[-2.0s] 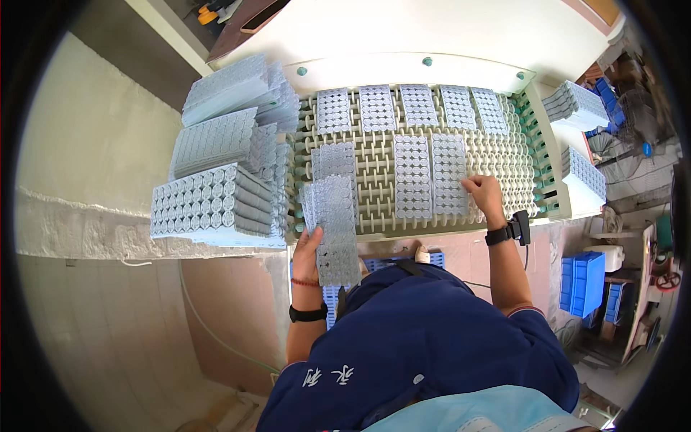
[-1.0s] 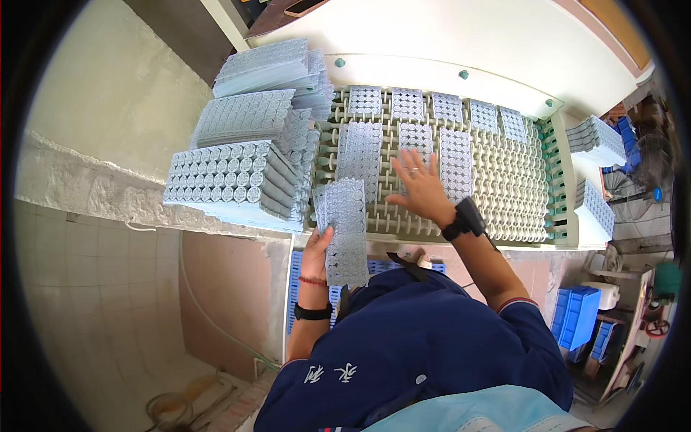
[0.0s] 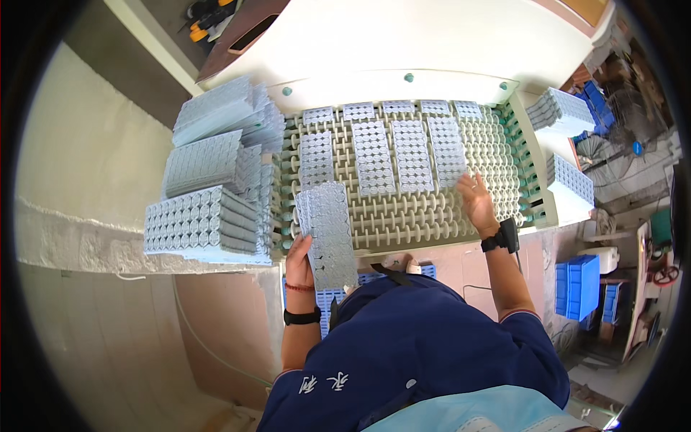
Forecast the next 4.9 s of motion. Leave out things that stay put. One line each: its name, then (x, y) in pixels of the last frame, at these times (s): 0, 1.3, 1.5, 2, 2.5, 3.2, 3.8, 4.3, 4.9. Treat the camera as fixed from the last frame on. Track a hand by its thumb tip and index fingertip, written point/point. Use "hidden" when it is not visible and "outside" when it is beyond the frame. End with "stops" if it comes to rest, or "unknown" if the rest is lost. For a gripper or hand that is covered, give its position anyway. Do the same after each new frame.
stack of pale blue perforated sheets: (327, 234) (354, 221) (350, 223) hidden hidden hidden hidden hidden hidden
stack of pale blue perforated sheets: hidden hidden hidden hidden hidden (560, 175) (538, 169) (383, 203) (366, 215)
pale blue perforated sheet: (447, 151) (447, 121) stops
pale blue perforated sheet: hidden hidden hidden (324, 212) (375, 193) stops
pale blue perforated sheet: hidden hidden hidden (372, 209) (374, 192) (374, 135) stops
pale blue perforated sheet: hidden hidden hidden (417, 203) (412, 194) (412, 180) (403, 117) stops
left hand: (307, 239)/(318, 226) (340, 228)/(345, 216) (331, 228)/(334, 218) (333, 234)/(322, 215) (377, 250)/(383, 230) (418, 243)/(427, 221) (442, 225)/(435, 197) (377, 207)/(381, 195) (358, 225)/(359, 212)
right hand: (469, 191)/(463, 183) (380, 232)/(379, 236) (373, 233)/(373, 239) (433, 214)/(436, 214) (529, 203)/(542, 193) (573, 207)/(575, 169) (543, 210)/(553, 180) (405, 221)/(409, 212) (413, 211)/(414, 202)

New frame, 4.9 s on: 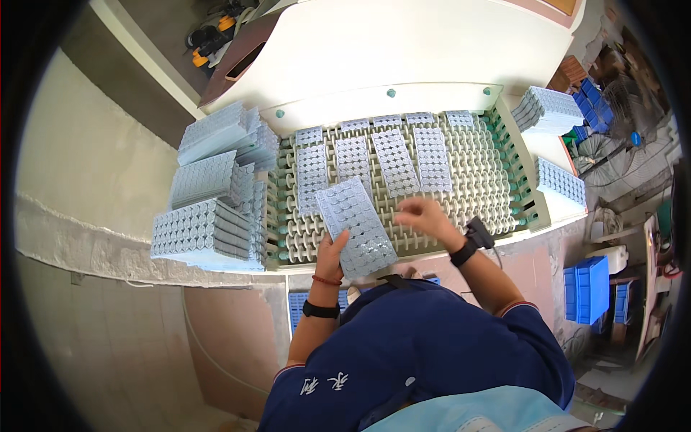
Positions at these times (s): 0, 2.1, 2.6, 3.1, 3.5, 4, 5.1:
stack of pale blue perforated sheets: (355, 227) (314, 254) (343, 239) (332, 242) (328, 244) (320, 259) (342, 245)
pale blue perforated sheet: (433, 160) (433, 160) (433, 160) (433, 160) (433, 160) (413, 118) hidden
pale blue perforated sheet: hidden (416, 208) (442, 191) (442, 191) (438, 181) (408, 133) (408, 133)
pale blue perforated sheet: hidden hidden hidden (483, 187) (444, 132) stops
left hand: (347, 236)/(349, 224) (307, 263)/(309, 253) (330, 246)/(337, 237) (320, 249)/(327, 239) (317, 252)/(324, 242) (309, 267)/(316, 258) (330, 252)/(339, 244)
right hand: (399, 221)/(402, 213) (431, 208)/(436, 209) (409, 226)/(413, 221) (497, 200)/(501, 198) (448, 168)/(454, 157) (416, 143)/(421, 131) (367, 251)/(370, 253)

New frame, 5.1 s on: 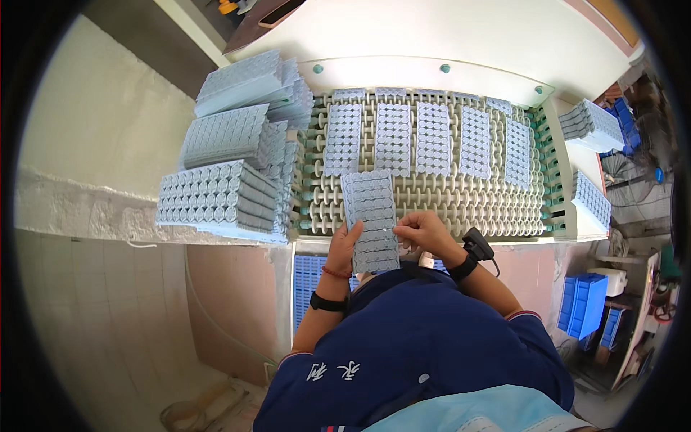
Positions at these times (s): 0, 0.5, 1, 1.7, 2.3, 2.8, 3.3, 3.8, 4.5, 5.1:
stack of pale blue perforated sheets: (371, 220) (334, 240) (348, 228) (343, 224) (352, 220) (358, 220) (369, 223) (368, 222) (368, 222) (398, 215)
pale blue perforated sheet: hidden (355, 205) (341, 158) stops
pale blue perforated sheet: hidden hidden hidden (472, 195) (480, 176) (480, 176) (480, 176) (480, 176) (480, 176) hidden
left hand: (358, 226)/(368, 218) (315, 253)/(331, 240) (334, 240)/(340, 230) (334, 233)/(337, 223) (341, 231)/(344, 219) (349, 230)/(353, 218) (347, 229)/(364, 224) (352, 227)/(362, 227) (354, 229)/(361, 225) (338, 223)/(322, 207)
right hand: (399, 231)/(400, 233) (379, 218)/(379, 222) (372, 227)/(373, 232) (491, 205)/(493, 208) (499, 208)/(507, 195) (436, 216)/(445, 200) (394, 229)/(393, 232) (394, 231)/(394, 233) (392, 233)/(394, 235) (419, 227)/(424, 233)

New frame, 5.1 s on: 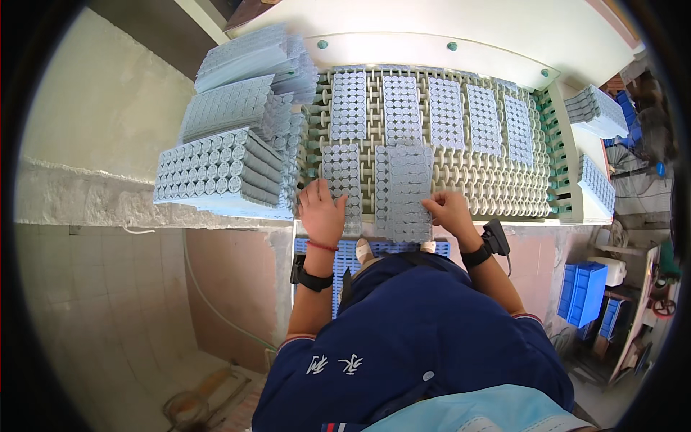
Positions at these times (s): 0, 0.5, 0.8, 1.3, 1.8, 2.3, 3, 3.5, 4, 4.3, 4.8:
stack of pale blue perforated sheets: (597, 185) (597, 185) (597, 185) (597, 185) (597, 185) (589, 180) (595, 181) (558, 150) (379, 182) (353, 199) (342, 219)
pale blue perforated sheet: (342, 184) (346, 172) (353, 112) stops
pale blue perforated sheet: hidden (393, 180) (394, 175) (399, 116) stops
pale blue perforated sheet: hidden (443, 181) (443, 181) (445, 165) (449, 163) (446, 131) stops
pale blue perforated sheet: hidden (485, 190) (479, 185) (484, 174) (480, 91) stops
pale blue perforated sheet: hidden hidden (526, 193) (516, 99) stops
pale blue perforated sheet: hidden hidden hidden hidden hidden hidden hidden hidden hidden (406, 160) (345, 159)
left hand: (343, 200)/(326, 185) (367, 208)/(360, 187) (399, 232)/(409, 210) (436, 235)/(451, 212) (433, 232)/(444, 203) (435, 233)/(444, 205) (421, 231)/(426, 207) (428, 209)/(429, 181) (369, 189)/(372, 172) (336, 207)/(344, 190) (325, 232)/(331, 210)
right hand: (426, 205)/(431, 211) (508, 207)/(511, 207) (537, 208)/(541, 207) (478, 223)/(479, 203) (575, 212)/(591, 183) (598, 214)/(599, 179) (595, 204)/(606, 192) (559, 182)/(569, 164) (402, 196)/(407, 188) (428, 172)/(428, 180) (365, 199)/(370, 205)

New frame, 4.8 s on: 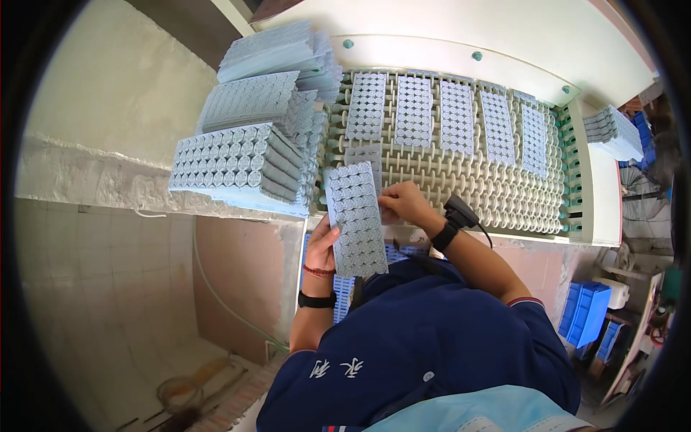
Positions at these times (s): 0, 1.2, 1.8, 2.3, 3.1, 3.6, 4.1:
stack of pale blue perforated sheets: (355, 219) (352, 209) (362, 210) (364, 208) (364, 209) (370, 207) (349, 227)
pale blue perforated sheet: (365, 162) (385, 132) stops
pale blue perforated sheet: hidden (434, 168) (434, 168) (434, 168) (419, 141) (426, 101) (426, 101)
pale blue perforated sheet: hidden (506, 187) (521, 164) stops
pale blue perforated sheet: hidden hidden (543, 190) (547, 166) (541, 159) stops
left hand: (338, 231)/(346, 210) (351, 216)/(348, 203) (356, 218)/(353, 203) (360, 216)/(359, 202) (354, 219)/(353, 205) (358, 216)/(358, 201) (321, 233)/(337, 218)
right hand: (380, 201)/(384, 207) (502, 192)/(506, 196) (537, 195)/(554, 192) (529, 187)/(548, 179) (417, 179)/(420, 159) (399, 216)/(401, 220) (440, 197)/(438, 202)

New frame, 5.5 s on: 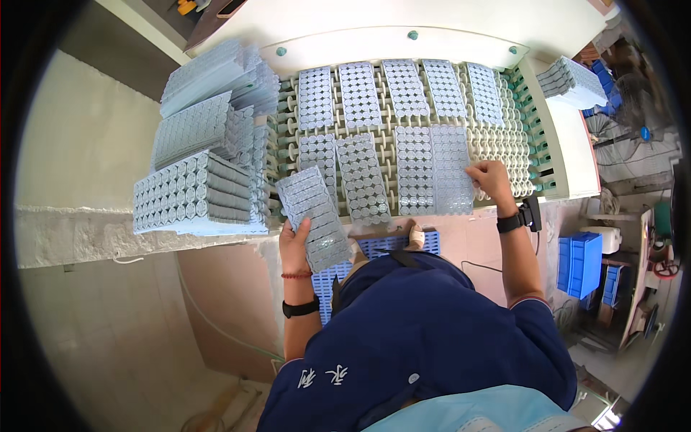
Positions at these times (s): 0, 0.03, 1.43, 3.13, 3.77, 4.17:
stack of pale blue perforated sheets: (313, 218) (314, 218) (321, 221) (347, 205) (383, 191) (420, 181)
pale blue perforated sheet: (415, 171) (415, 171) (413, 141) (400, 107) stops
pale blue perforated sheet: (452, 170) (458, 169) (453, 133) stops
pale blue perforated sheet: hidden hidden hidden hidden (322, 194) (321, 177)
left hand: (309, 221)/(308, 212) (309, 222)/(308, 212) (312, 226)/(312, 215) (332, 214)/(337, 206) (322, 203)/(298, 189) (345, 203)/(324, 184)
right hand: (469, 173)/(472, 176) (475, 172)/(478, 175) (424, 185)/(416, 164) (372, 216)/(372, 219) (400, 200)/(404, 206) (440, 191)/(441, 195)

